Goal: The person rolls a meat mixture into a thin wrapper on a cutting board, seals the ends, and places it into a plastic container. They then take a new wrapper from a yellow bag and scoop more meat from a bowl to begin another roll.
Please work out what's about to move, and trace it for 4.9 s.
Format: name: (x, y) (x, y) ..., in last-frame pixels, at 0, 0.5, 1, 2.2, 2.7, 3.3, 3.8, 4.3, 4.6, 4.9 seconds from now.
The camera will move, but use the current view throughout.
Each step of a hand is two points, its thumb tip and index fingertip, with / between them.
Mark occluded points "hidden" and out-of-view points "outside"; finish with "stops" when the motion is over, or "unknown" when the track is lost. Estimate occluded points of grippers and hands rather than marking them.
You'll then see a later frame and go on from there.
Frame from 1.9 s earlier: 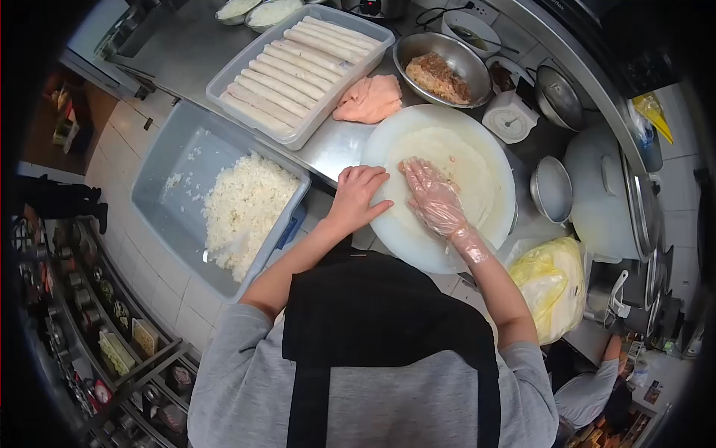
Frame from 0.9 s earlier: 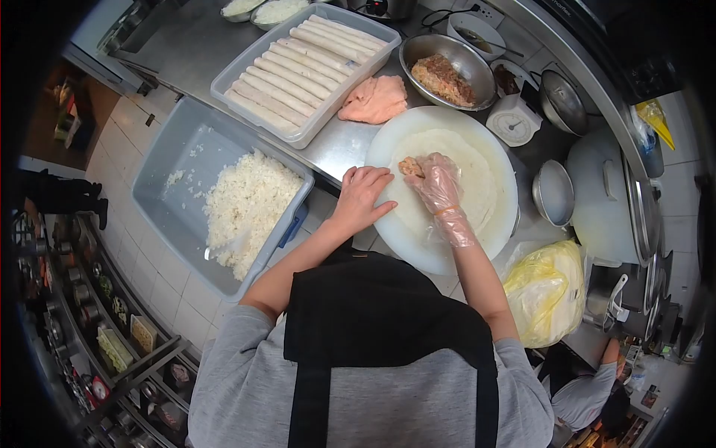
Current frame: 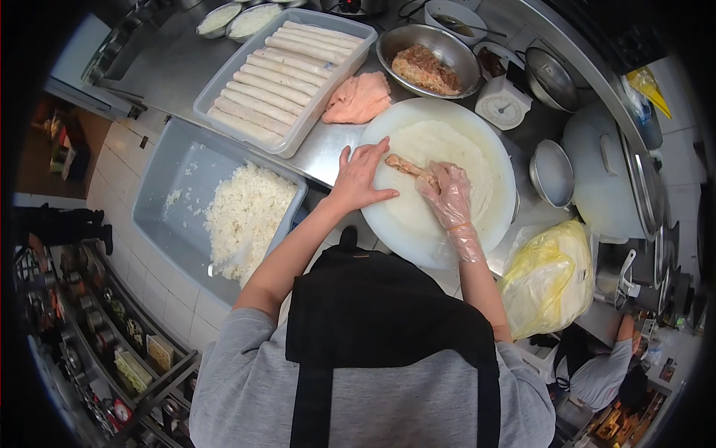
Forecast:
portion of meat filling: (420, 174) (420, 174) (421, 175) (420, 174) (423, 176) (424, 176) (426, 177) (427, 176) (432, 180) (435, 181)
right hand: (424, 185)/(431, 172) (422, 186)/(435, 165) (436, 193)/(446, 173) (402, 173)/(405, 158) (437, 198)/(452, 176) (444, 194)/(447, 177) (446, 193)/(455, 177) (459, 202)/(465, 184) (462, 201)/(471, 182) (463, 210)/(474, 189)

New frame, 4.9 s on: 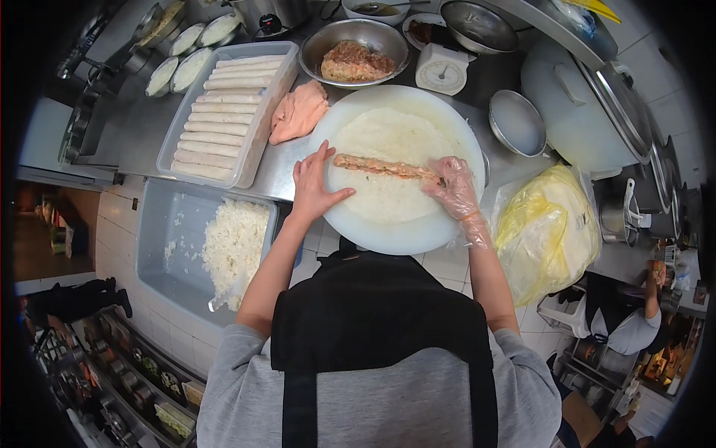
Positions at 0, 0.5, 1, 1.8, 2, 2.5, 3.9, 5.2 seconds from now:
right hand: (425, 188)/(431, 164) (353, 173)/(357, 158) (362, 169)/(367, 162) (413, 184)/(416, 163) (421, 186)/(425, 162) (434, 189)/(438, 164) (381, 175)/(382, 157) (434, 183)/(436, 167)

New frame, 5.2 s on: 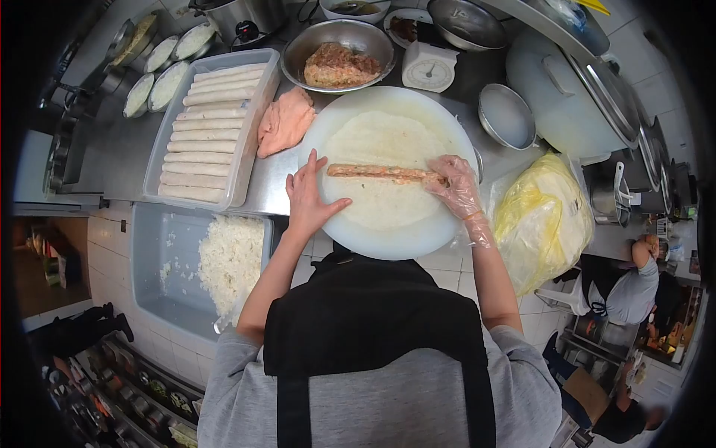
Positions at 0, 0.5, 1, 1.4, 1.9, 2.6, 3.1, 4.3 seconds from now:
left hand: (348, 204)/(311, 149) (373, 234)/(375, 222) (380, 139)/(377, 135) (376, 179)/(382, 153) (376, 178)/(382, 152) (381, 174)/(377, 158) (414, 176)/(409, 160) (365, 180)/(360, 167)
right hand: (430, 185)/(431, 169) (438, 193)/(438, 169) (430, 172)/(435, 151) (428, 138)/(431, 129) (396, 161)/(396, 156) (398, 174)/(404, 159) (412, 131)/(418, 134) (403, 128)/(415, 133)

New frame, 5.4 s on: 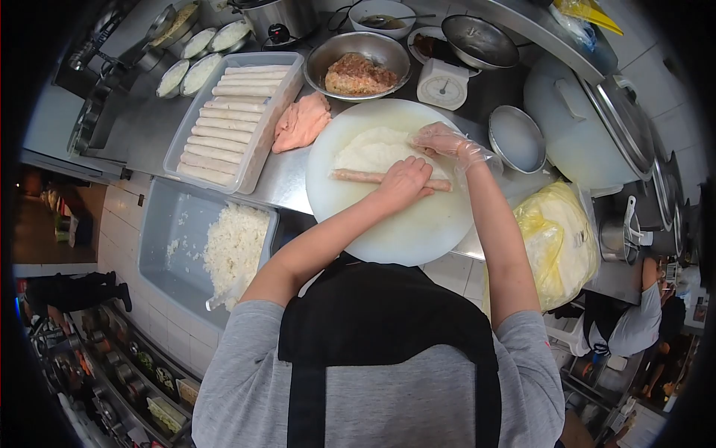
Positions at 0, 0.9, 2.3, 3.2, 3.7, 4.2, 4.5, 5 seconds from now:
thin spring roll wrapper: (393, 176) (391, 178) (385, 156) (382, 178) stops
left hand: (429, 193)/(425, 177) (348, 184)/(349, 171) (380, 168)/(392, 150) (399, 219)/(402, 179) (399, 220)/(400, 179) (399, 224)/(394, 183) (398, 223)/(392, 183) unknown
right hand: (412, 142)/(423, 148) (433, 183)/(439, 177) (415, 165)/(410, 155) (431, 172)/(429, 163) (512, 152)/(522, 148) (407, 174)/(421, 165) (427, 177)/(435, 163) (419, 133)/(434, 127)

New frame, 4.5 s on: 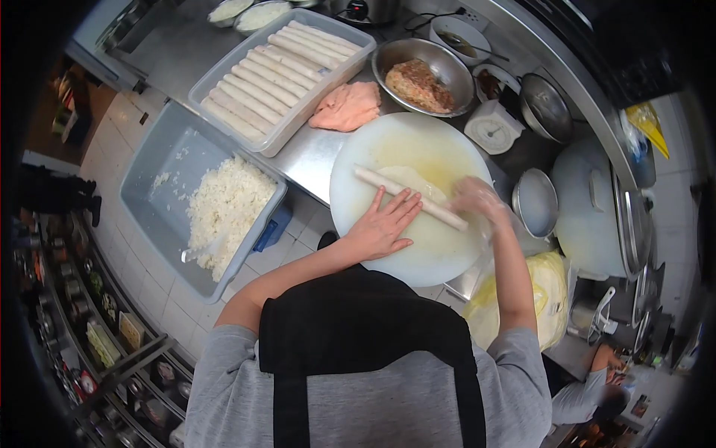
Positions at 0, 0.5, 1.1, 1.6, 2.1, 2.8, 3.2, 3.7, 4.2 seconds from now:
right hand: (448, 207)/(459, 197) (459, 165)/(473, 165) (527, 186)/(541, 198) (416, 178)/(427, 174) (428, 191)/(441, 181) (487, 208)/(500, 207) (534, 207)/(545, 209) (485, 203)/(499, 209) (448, 207)/(462, 205)

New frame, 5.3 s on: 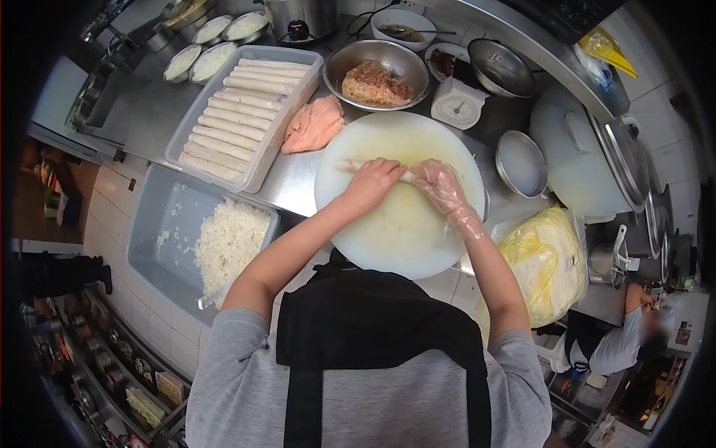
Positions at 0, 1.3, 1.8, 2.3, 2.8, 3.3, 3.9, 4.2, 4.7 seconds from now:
thin spring roll wrapper: (398, 174) (399, 168) (463, 162) (474, 181) (468, 189) (471, 182) (475, 183) (460, 184) (471, 216)
left hand: (390, 182)/(402, 167) (446, 184)/(446, 165) (476, 177)/(478, 168) (503, 185)/(507, 185) (507, 196)/(511, 202) (503, 197)/(499, 202) (501, 196)/(486, 191) (511, 170)/(492, 174) (442, 216)/(465, 225)
right hand: (416, 179)/(417, 176) (474, 223)/(477, 214) (460, 205)/(473, 170) (486, 175)/(494, 160) (496, 185)/(497, 172) (508, 196)/(499, 177) (491, 192)/(490, 175) (472, 204)/(477, 173) (541, 202)/(531, 184)

